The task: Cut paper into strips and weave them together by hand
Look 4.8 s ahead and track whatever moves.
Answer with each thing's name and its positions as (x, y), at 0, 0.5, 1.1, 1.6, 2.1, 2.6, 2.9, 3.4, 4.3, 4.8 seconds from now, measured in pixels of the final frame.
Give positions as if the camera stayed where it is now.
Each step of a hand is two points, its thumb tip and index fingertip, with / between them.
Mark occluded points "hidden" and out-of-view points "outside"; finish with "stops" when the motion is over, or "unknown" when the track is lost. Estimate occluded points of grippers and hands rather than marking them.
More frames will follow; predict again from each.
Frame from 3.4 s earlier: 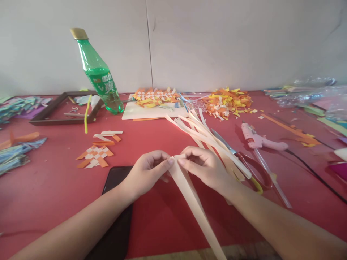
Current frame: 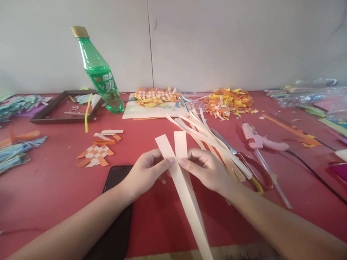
cream paper strip: (183, 191) (180, 190) (177, 187) (178, 185) (179, 180) (177, 179) (177, 179) (177, 180) (180, 179) (182, 176)
cream paper strip: (191, 189) (188, 189) (185, 186) (186, 183) (186, 177) (187, 179) (188, 178) (187, 180) (186, 173) (188, 168)
left hand: (175, 158)/(176, 162) (180, 162)/(182, 167) (174, 156)/(175, 164) (179, 162)/(181, 169) (175, 159)/(175, 168) (179, 164)/(182, 172) (179, 162)/(178, 172) (181, 166)/(183, 171) (182, 167)/(179, 177) (178, 163)/(178, 176)

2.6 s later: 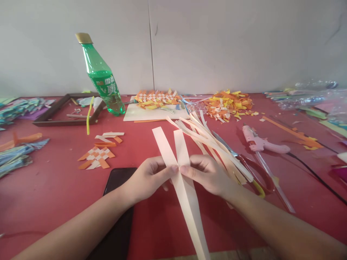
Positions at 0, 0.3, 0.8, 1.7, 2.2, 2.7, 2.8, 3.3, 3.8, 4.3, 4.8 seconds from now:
cream paper strip: (178, 182) (178, 182) (178, 183) (181, 182) (183, 179) (177, 185) (177, 185) (177, 179) (176, 176) (173, 168) (170, 164)
cream paper strip: (188, 182) (189, 181) (188, 183) (187, 176) (189, 171) (188, 184) (187, 184) (187, 179) (186, 173) (183, 164) (185, 157)
left hand: (180, 167)/(183, 174) (180, 165)/(179, 175) (182, 169)/(184, 174) (183, 169)/(180, 180) (179, 166)/(179, 179) (181, 168)/(178, 173) (180, 168)/(178, 171) (182, 168)/(182, 175) (177, 163)/(177, 172) (181, 168)/(182, 171) (186, 174)/(184, 183)
right hand: (177, 167)/(180, 176) (179, 165)/(178, 172) (179, 168)/(177, 175) (180, 167)/(178, 176) (181, 162)/(182, 170) (178, 167)/(177, 170) (179, 166)/(178, 169) (180, 165)/(179, 172) (179, 161)/(182, 170) (179, 166)/(179, 173) (181, 164)/(181, 171)

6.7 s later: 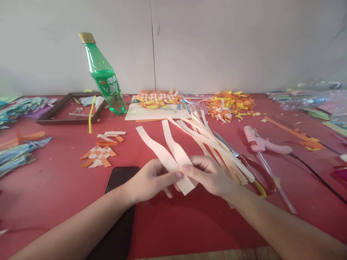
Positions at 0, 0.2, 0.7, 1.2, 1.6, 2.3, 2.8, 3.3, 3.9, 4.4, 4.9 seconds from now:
cream paper strip: (161, 152) (161, 152) (162, 149) (161, 148) (156, 147) (173, 153) (164, 151) (197, 142) (205, 147) (210, 148) (213, 146)
cream paper strip: (178, 152) (178, 150) (181, 148) (179, 146) (170, 162) stops
left hand: (186, 174)/(186, 183) (185, 173)/(189, 178) (186, 172)/(191, 179) (182, 167)/(181, 178) (173, 158)/(171, 170) (192, 190)/(185, 191) (156, 140)/(159, 140) (167, 150)/(164, 148) (170, 154)/(168, 148) (173, 161)/(176, 159) (169, 159)/(175, 159)
right hand: (181, 169)/(184, 180) (181, 166)/(186, 179) (181, 164)/(189, 175) (179, 168)/(183, 174) (191, 171)/(203, 182) (182, 167)/(188, 175) (193, 153)/(202, 165) (218, 138)/(220, 134) (185, 163)/(182, 163) (182, 167)/(179, 166) (181, 163)/(176, 162)

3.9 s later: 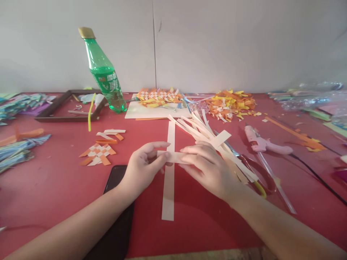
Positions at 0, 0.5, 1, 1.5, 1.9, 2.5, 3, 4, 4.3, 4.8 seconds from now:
cream paper strip: (206, 147) (211, 148) (213, 146) (213, 146) (213, 145) (200, 148) (231, 154) (220, 150) stops
left hand: (170, 153)/(168, 147) (173, 160)/(176, 158) (169, 158)/(175, 158) (174, 164)/(175, 161) (176, 166)/(178, 163) (170, 158)/(171, 159) (175, 164)/(174, 161) (177, 164)/(177, 162) (178, 164)/(178, 162) (177, 168)/(175, 160)
right hand: (185, 162)/(182, 162) (182, 166)/(179, 165) (181, 162)/(176, 161) (182, 163)/(178, 164) (184, 162)/(180, 163) (193, 168)/(190, 169) (181, 164)/(181, 168) (184, 162)/(182, 165) (184, 161)/(185, 167) (180, 163)/(182, 169)

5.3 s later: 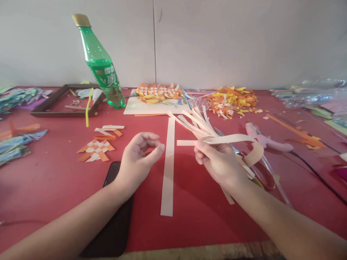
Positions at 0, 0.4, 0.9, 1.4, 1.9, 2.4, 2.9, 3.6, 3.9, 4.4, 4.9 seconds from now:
cream paper strip: (234, 138) (222, 148) (226, 143) (214, 144) (215, 144) (214, 151) (219, 145) (214, 146) (215, 147) (217, 140) (212, 141)
left hand: (163, 145)/(157, 141) (180, 162)/(179, 163) (173, 153)/(171, 146) (177, 159)/(177, 158) (177, 159)/(175, 155) (175, 164)/(171, 158) (172, 154)/(165, 145) (178, 160)/(178, 161) (178, 162)/(177, 167) stops
right hand: (196, 142)/(198, 149) (181, 161)/(183, 165) (187, 151)/(189, 158) (182, 156)/(181, 162) (181, 158)/(181, 165) (179, 161)/(177, 167) (187, 151)/(189, 160) (182, 157)/(184, 166) (181, 160)/(183, 166) (184, 158)/(185, 164) (183, 158)/(182, 162)

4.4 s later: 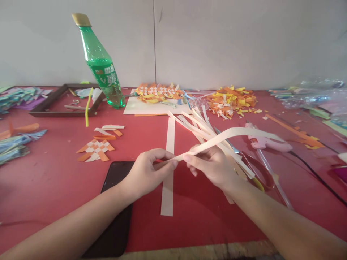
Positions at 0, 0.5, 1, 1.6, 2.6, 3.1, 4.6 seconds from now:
cream paper strip: (217, 139) (212, 141) (214, 140) (209, 138) (197, 145) (194, 147) (186, 156)
left hand: (178, 161)/(177, 167) (178, 160)/(177, 167) (178, 160)/(176, 168) (181, 163)/(179, 174) (180, 165)/(178, 173) stops

